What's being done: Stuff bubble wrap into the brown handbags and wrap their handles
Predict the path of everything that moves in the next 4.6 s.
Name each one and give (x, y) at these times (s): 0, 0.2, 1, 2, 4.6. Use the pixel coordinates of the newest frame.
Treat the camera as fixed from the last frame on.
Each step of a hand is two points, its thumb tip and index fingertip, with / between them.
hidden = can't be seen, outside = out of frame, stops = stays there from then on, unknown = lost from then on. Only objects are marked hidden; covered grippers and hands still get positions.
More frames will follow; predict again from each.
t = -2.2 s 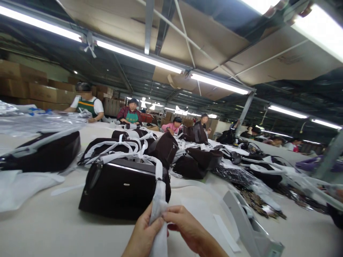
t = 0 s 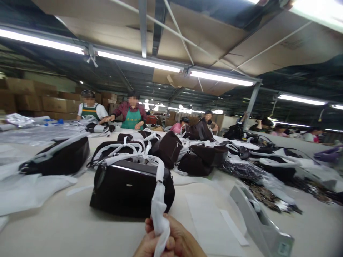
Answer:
wide white foam wrap sleeve: (166, 219) (166, 217) (161, 238) (157, 244) hidden

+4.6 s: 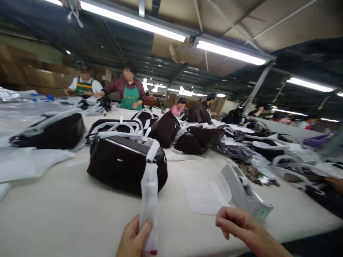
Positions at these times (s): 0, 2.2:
right hand: (218, 224)/(223, 236) (149, 230)/(144, 226)

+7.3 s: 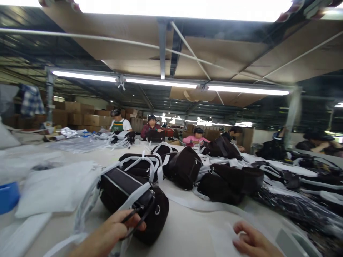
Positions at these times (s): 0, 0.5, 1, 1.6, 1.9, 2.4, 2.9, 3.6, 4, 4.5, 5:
dark brown handbag: (134, 205) (134, 202) (123, 204) (124, 215) (128, 216) (129, 219) (131, 214) (133, 216) (133, 219) (135, 212) (133, 200)
narrow white foam wrap sleeve: (232, 234) (232, 234) (232, 234) (232, 234) (232, 234) (232, 234) (232, 234) (232, 234) (232, 234) (232, 234) outside
left hand: (128, 230)/(140, 222) (124, 221)/(129, 219) (135, 225)/(131, 237) (137, 204)/(143, 208) (145, 212)/(145, 210) (149, 208)/(146, 213) (152, 207)/(150, 215) (154, 205)/(156, 208) (161, 206)/(172, 201) (177, 206)/(178, 215) (177, 200)/(179, 209)
right hand: (239, 240)/(242, 243) (155, 237)/(156, 190) (138, 236)/(137, 211) (158, 199)/(164, 210) (164, 196)/(167, 204) (178, 218)/(176, 223) (171, 183)/(170, 190) (177, 211)/(178, 215) (181, 205)/(183, 212) outside outside

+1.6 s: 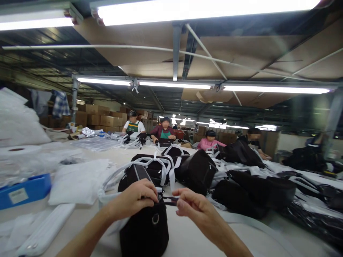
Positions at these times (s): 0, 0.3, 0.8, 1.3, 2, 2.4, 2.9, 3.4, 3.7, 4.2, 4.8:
dark brown handbag: (143, 214) (146, 215) (146, 219) (149, 214) (150, 216) (150, 219) (152, 212) (149, 200) (146, 196) stops
narrow white foam wrap sleeve: (258, 253) (258, 253) (258, 253) (258, 253) (258, 253) (258, 253) (258, 253) outside (224, 241) (225, 241) (217, 232)
left hand: (154, 205)/(159, 209) (162, 213)/(161, 212) (166, 210)/(163, 215) (169, 209)/(167, 218) (170, 208)/(172, 211) (177, 210)/(189, 206) (194, 212)/(196, 222) (194, 206)/(197, 215) (192, 206)/(193, 218) stops
right hand: (176, 202)/(181, 214) (181, 200)/(184, 208) (196, 224)/(194, 230) (188, 187)/(188, 194) (195, 217)/(196, 221) (199, 211)/(201, 220) outside outside (221, 229)/(218, 236) (222, 225)/(231, 242) (213, 222)/(210, 221)

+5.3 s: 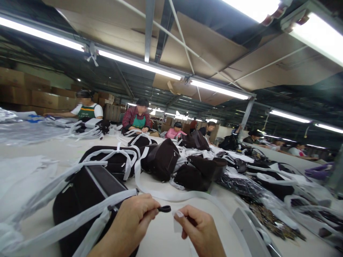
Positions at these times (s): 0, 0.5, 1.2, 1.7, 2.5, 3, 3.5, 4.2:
dark brown handbag: (91, 211) (90, 210) (86, 213) (86, 216) (87, 218) (86, 219) (85, 219) (85, 216)
narrow white foam wrap sleeve: (178, 221) (175, 208) (173, 213) (170, 214) (176, 212) (175, 211) (171, 211) (159, 210)
left hand: (156, 210)/(155, 224) (155, 212)/(156, 227) (154, 211)/(154, 226) (153, 212)/(155, 225) (154, 210)/(154, 224) (154, 211)/(155, 224) (154, 212)/(156, 223) (133, 231)/(146, 217)
right hand: (175, 212)/(176, 226) (178, 209)/(172, 210) (182, 216)/(174, 209) (173, 215)/(178, 226) (182, 211)/(183, 217) (182, 212)/(184, 211) (175, 209)/(179, 219) (163, 215)/(156, 209)

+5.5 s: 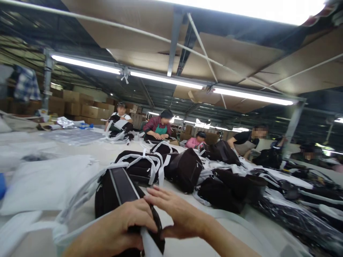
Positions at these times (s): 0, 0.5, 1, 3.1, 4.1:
dark brown handbag: (124, 207) (123, 209) (152, 234) (145, 245) (147, 243)
narrow white foam wrap sleeve: (151, 244) (140, 248) outside hidden hidden
left hand: (147, 246)/(159, 238) (154, 248)/outside outside outside/(85, 256) unknown
right hand: (163, 239)/(145, 200) (142, 230)/(142, 217) outside outside (98, 235)/(99, 230)

